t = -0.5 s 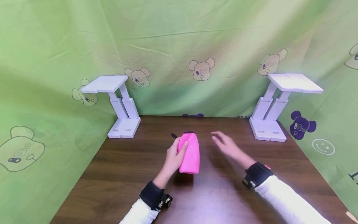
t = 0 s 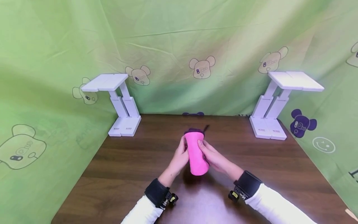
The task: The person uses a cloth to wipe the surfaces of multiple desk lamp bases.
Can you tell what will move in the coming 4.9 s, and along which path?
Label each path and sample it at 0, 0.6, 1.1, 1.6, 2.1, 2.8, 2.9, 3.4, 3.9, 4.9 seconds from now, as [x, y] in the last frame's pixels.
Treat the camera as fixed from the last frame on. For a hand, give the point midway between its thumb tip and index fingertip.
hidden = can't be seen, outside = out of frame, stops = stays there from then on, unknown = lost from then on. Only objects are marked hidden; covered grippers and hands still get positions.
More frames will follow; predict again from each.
pink and black cloth: [196, 153] [200, 155] [198, 156] [208, 156] [213, 158] [212, 160] [212, 160] [215, 162] [217, 161] [195, 138]
white folding desk lamp: [131, 106] [131, 106] [131, 106] [131, 106] [130, 108] [150, 117] [156, 119] [183, 124] [199, 126] [199, 126]
left hand: [192, 141] [191, 142] [191, 143] [145, 132] [135, 136] [155, 147] [160, 150] [188, 159] [204, 163] [195, 171]
right hand: [198, 142] [200, 143] [200, 145] [211, 143] [216, 145] [216, 147] [216, 148] [218, 149] [219, 149] [196, 143]

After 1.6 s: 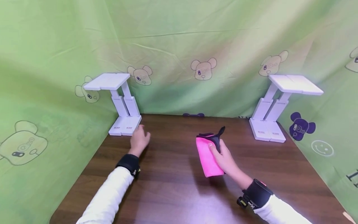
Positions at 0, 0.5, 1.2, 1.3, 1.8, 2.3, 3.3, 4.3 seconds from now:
pink and black cloth: [209, 156] [213, 159] [213, 161] [213, 161] [215, 162] [217, 161] [196, 139] [199, 143]
white folding desk lamp: [131, 106] [132, 108] [151, 117] [157, 119] [185, 124] [200, 127] stops
left hand: [146, 132] [135, 135] [155, 147] [161, 150] [188, 159] [204, 164] [195, 172] [196, 172]
right hand: [212, 144] [217, 145] [216, 148] [216, 148] [218, 150] [220, 150] [197, 144] [198, 143]

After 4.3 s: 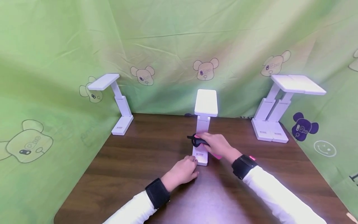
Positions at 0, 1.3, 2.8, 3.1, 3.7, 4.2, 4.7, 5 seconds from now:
pink and black cloth: [201, 142] [206, 152] [202, 157] [205, 157] [211, 147] [199, 143] [213, 161] [221, 152]
right hand: [200, 143] [198, 148] [196, 153] [200, 157] [211, 145] [199, 144] [207, 158] [219, 142]

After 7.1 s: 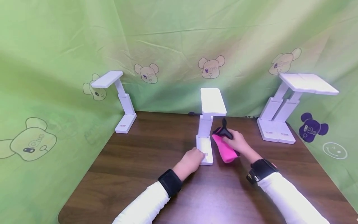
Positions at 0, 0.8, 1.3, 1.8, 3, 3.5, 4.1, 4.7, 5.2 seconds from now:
pink and black cloth: [225, 147] [220, 160] [232, 172] [218, 147] [223, 164] [200, 162] [221, 161] [202, 164] [219, 165]
left hand: [202, 161] [203, 162] [203, 162] [204, 162] [199, 153] stops
right hand: [224, 136] [220, 146] [227, 156] [220, 136] [219, 162] [201, 165] [221, 164] [204, 167] [220, 169]

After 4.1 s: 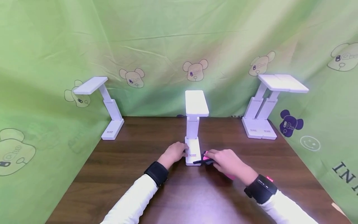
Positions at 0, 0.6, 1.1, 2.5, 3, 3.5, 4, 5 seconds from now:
pink and black cloth: [209, 160] [191, 164] [206, 164] [214, 169] [183, 172] [200, 170] [217, 163] [193, 137]
left hand: [188, 156] [188, 155] [188, 155] [188, 155] [188, 155] [188, 155] [188, 152] [192, 138]
right hand: [208, 163] [192, 167] [208, 168] [212, 170] [186, 173] [200, 173] [214, 157] [190, 151]

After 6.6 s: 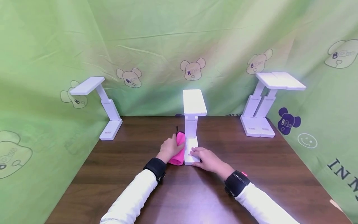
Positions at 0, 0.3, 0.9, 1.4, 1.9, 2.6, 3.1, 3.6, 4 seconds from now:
pink and black cloth: [179, 151] [179, 160] [176, 148] [179, 149] [176, 168] [177, 146] [178, 159] [174, 161] [170, 153]
left hand: [179, 141] [182, 150] [175, 141] [179, 137] [180, 156] [173, 135] [178, 148] [171, 152] [164, 145]

